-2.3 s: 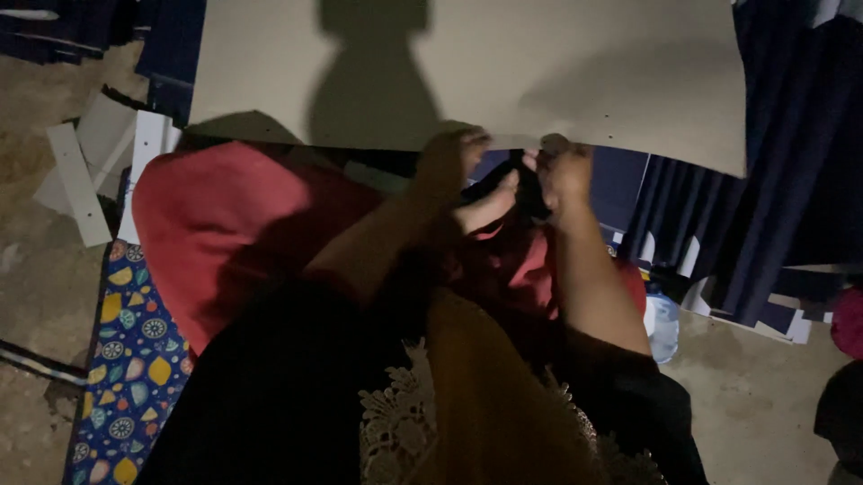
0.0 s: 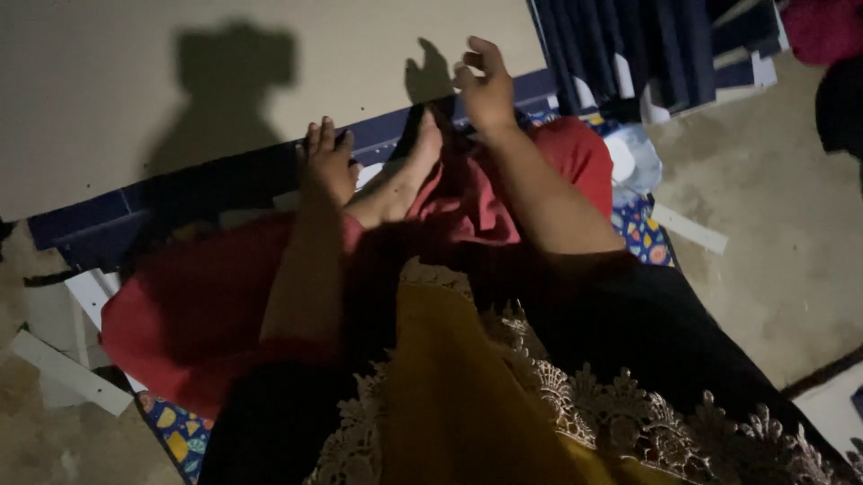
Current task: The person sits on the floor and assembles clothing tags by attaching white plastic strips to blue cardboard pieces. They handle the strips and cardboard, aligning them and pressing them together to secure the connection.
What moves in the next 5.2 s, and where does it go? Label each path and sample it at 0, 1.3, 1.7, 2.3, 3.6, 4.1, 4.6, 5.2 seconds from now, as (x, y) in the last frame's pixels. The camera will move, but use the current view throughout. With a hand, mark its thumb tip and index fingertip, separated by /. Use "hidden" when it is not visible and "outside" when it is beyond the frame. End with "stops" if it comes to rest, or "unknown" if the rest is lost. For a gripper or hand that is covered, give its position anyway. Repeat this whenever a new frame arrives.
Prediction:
white two-hole strip: hidden hidden hidden hidden (700, 167) (691, 163) (692, 167) (680, 175)
left hand: (357, 166)/(350, 131) (380, 181)/(374, 177) (397, 176)/(389, 170) (363, 143)/(365, 148) (599, 263)/(636, 207) (623, 212)/(635, 170) (616, 213)/(626, 171) (608, 213)/(612, 172)

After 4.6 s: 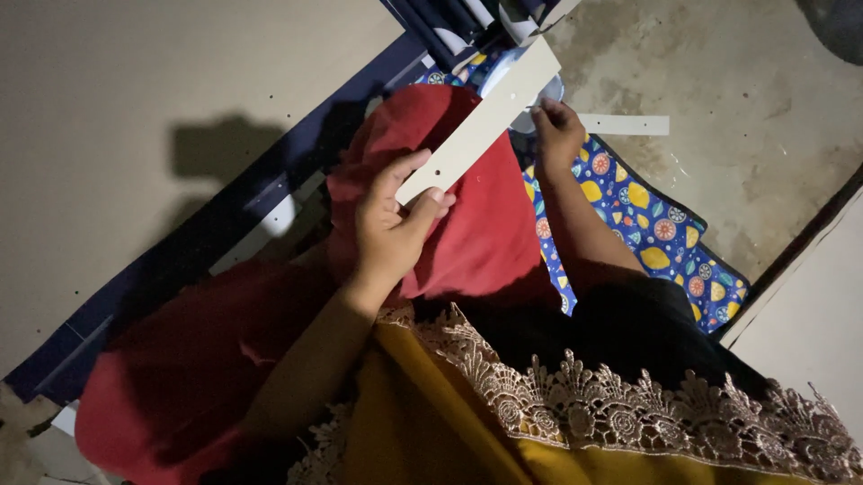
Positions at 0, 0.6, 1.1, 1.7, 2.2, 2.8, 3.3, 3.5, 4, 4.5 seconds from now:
white two-hole strip: (479, 123) (476, 133) (473, 130) (471, 129) (467, 132) (458, 140) (454, 147) stops
thin glue applicator stick: (535, 108) (541, 102) (546, 98) (576, 119) (573, 117) (504, 134) (486, 145) (500, 124) (480, 130) (455, 172)
left hand: (438, 191)/(425, 152) (434, 193)/(418, 157) (434, 194)/(416, 156) (433, 190)/(417, 154) (432, 189)/(417, 154) (428, 187)/(415, 156) (425, 196)/(416, 163) stops
right hand: (534, 107)/(545, 102) (510, 106)/(515, 106) (555, 94)/(558, 96) (594, 109)/(596, 115) (602, 111)/(601, 111) (567, 111)/(570, 107) (521, 133)/(527, 127) (536, 110)/(540, 109) (511, 119)/(514, 116) (482, 165)/(490, 161)

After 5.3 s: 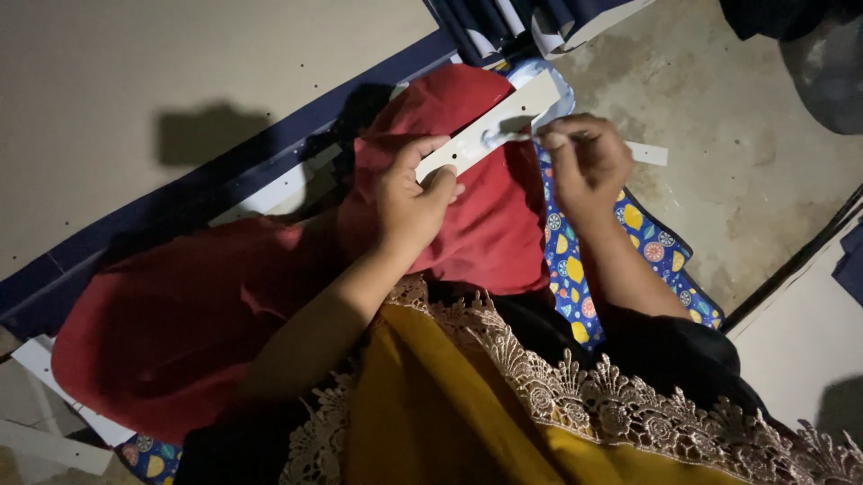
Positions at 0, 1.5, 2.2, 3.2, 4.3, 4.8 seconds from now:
white two-hole strip: (488, 131) (487, 132) (485, 135) (263, 133) (238, 84) (238, 84)
thin glue applicator stick: (516, 137) (537, 116) (525, 128) (489, 112) (550, 93) (545, 115)
left hand: (447, 171)/(446, 140) (448, 173)/(446, 141) (448, 173)/(445, 143) (261, 151)/(211, 143) (298, 184)/(287, 166) (324, 181)/(307, 160)
right hand: (552, 129)/(554, 129) (573, 111)/(574, 113) (549, 141)/(545, 144) (546, 125)/(558, 111) (563, 92)/(565, 91) (550, 118)/(554, 113)

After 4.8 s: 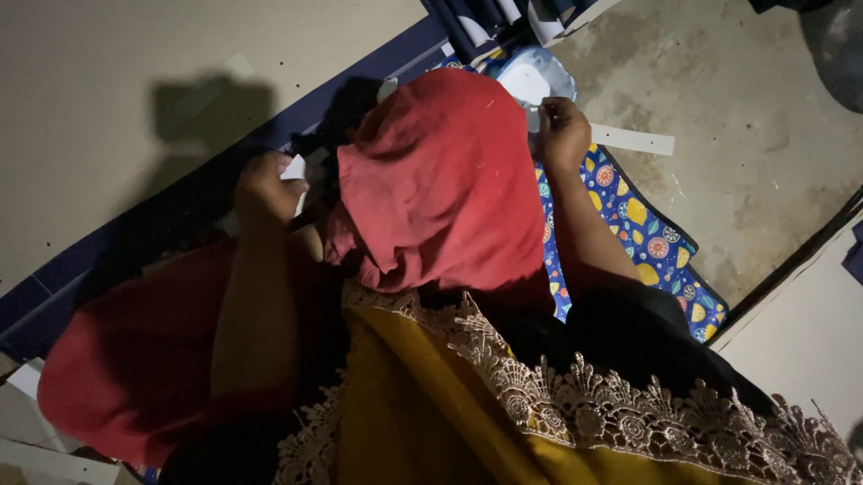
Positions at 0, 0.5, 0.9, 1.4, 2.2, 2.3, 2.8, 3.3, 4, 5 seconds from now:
white two-hole strip: (294, 175) (293, 169) (279, 164) (293, 159) (413, 180) (412, 182) (404, 163) (396, 166) (93, 145) (479, 143)
thin glue applicator stick: (537, 106) (544, 102) (552, 97) (567, 80) (594, 48) (628, 23) (456, 101) (420, 141) (457, 108) (490, 147)
left hand: (306, 184)/(286, 163) (303, 173)/(289, 155) (281, 145)/(267, 136) (288, 141)/(282, 126) (425, 197)/(426, 179) (425, 200)/(422, 172) (427, 187)/(401, 137) (422, 180)/(395, 155) (112, 124)/(87, 134) (437, 192)/(420, 146)
right hand: (541, 109)/(545, 103) (560, 102)/(567, 101) (567, 97)/(568, 95) (568, 95)/(569, 93) (631, 60)/(630, 60) (661, 45)/(653, 43) (508, 98)/(494, 84) (479, 127)/(465, 115) (496, 99)/(482, 88) (531, 149)/(539, 142)

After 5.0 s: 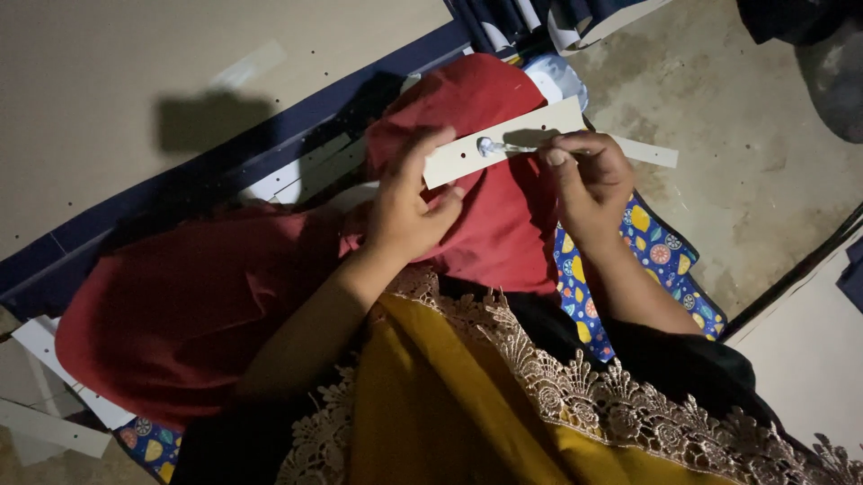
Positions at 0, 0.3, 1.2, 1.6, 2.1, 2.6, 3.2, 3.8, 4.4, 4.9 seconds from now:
white two-hole strip: (503, 141) (498, 139) (494, 136) (485, 132) (485, 131) (490, 132) (467, 123) (324, 91) (280, 87) outside
white two-hole strip: (353, 197) (353, 197) (353, 197) (353, 197) (353, 197) (353, 197) (353, 197) (353, 197) (329, 145) (319, 124)
thin glue applicator stick: (512, 147) (538, 135) (505, 154) (541, 129) (553, 122) (473, 153) (573, 94) hidden hidden hidden
left hand: (460, 186)/(450, 140) (448, 171)/(426, 119) (445, 167)/(424, 117) (440, 163)/(419, 111) (441, 164)/(418, 113) (440, 168)/(415, 117) (412, 152)/(391, 113) (298, 168)/(301, 169) (273, 165)/(223, 197) (289, 102)/(270, 73)
right hand: (550, 151)/(558, 145) (574, 139)/(578, 137) (540, 160)/(540, 157) (579, 133)/(580, 132) (596, 119)/(595, 119) (506, 157)/(506, 151) (591, 93)/(594, 96) (587, 92)/(614, 69) (353, 68)/outside outside

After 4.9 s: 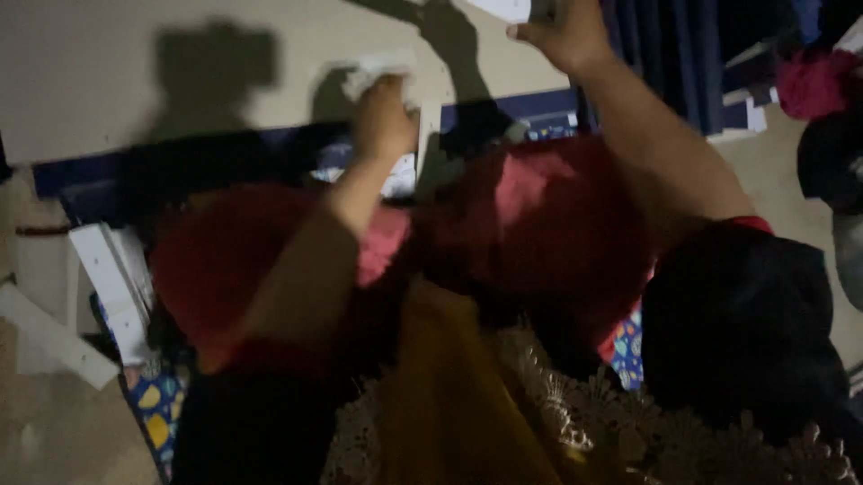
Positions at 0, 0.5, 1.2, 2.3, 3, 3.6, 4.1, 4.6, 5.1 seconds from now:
white two-hole strip: (496, 5) (413, 117) stops
left hand: (411, 107)/(405, 76) (479, 171)/(459, 133) (377, 157)/(363, 131) (382, 158)/(382, 137) (380, 156)/(379, 136) (375, 126)/(346, 121) (368, 162)/(369, 127) (368, 169)/(368, 124) (370, 142)/(366, 109)
right hand: (510, 28)/outside (457, 121)/(448, 98) (445, 120)/(441, 110) (445, 121)/(455, 106) (463, 124)/(453, 102) (455, 114)/(450, 104) (465, 128)/(444, 117) (463, 127)/(458, 117) (452, 126)/(453, 117)

